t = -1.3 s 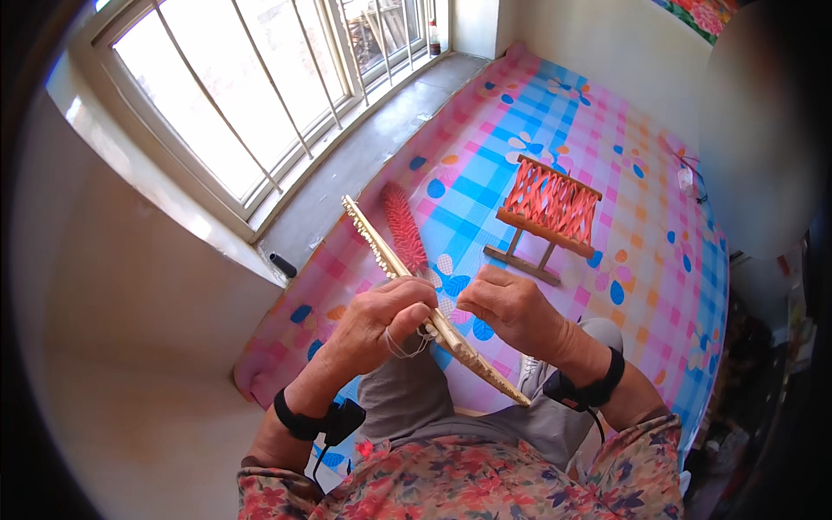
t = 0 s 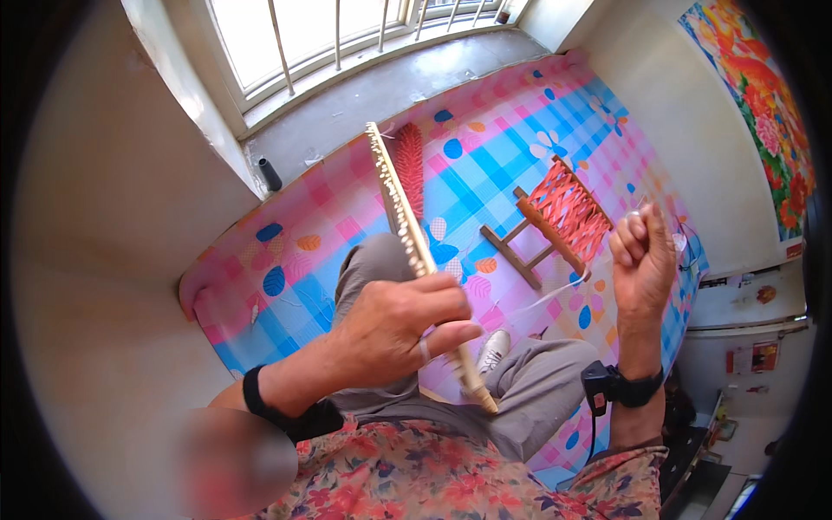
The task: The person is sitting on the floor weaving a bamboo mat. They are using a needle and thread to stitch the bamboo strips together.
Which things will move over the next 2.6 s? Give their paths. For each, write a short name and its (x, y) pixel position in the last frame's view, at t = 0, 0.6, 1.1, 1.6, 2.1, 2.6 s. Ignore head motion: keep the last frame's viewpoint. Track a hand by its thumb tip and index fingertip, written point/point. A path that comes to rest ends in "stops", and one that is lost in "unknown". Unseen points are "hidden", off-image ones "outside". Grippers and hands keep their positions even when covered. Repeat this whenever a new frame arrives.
woven bamboo mat: (426, 270) (448, 278) (449, 286) (452, 307) (453, 287) (462, 276)
needle with white thread: (553, 294) (572, 301) (525, 299) (459, 303) (434, 326) (439, 320)
left hand: (474, 331)/(462, 321) (485, 317)/(494, 309) (470, 314)/(479, 308) (446, 309)/(454, 311) (421, 326)/(423, 315) (435, 325)/(431, 313)
right hand: (651, 206)/(643, 225) (669, 264)/(662, 272) (586, 292)/(590, 283) (475, 324)/(467, 303) (442, 334)/(445, 319) (454, 334)/(463, 326)

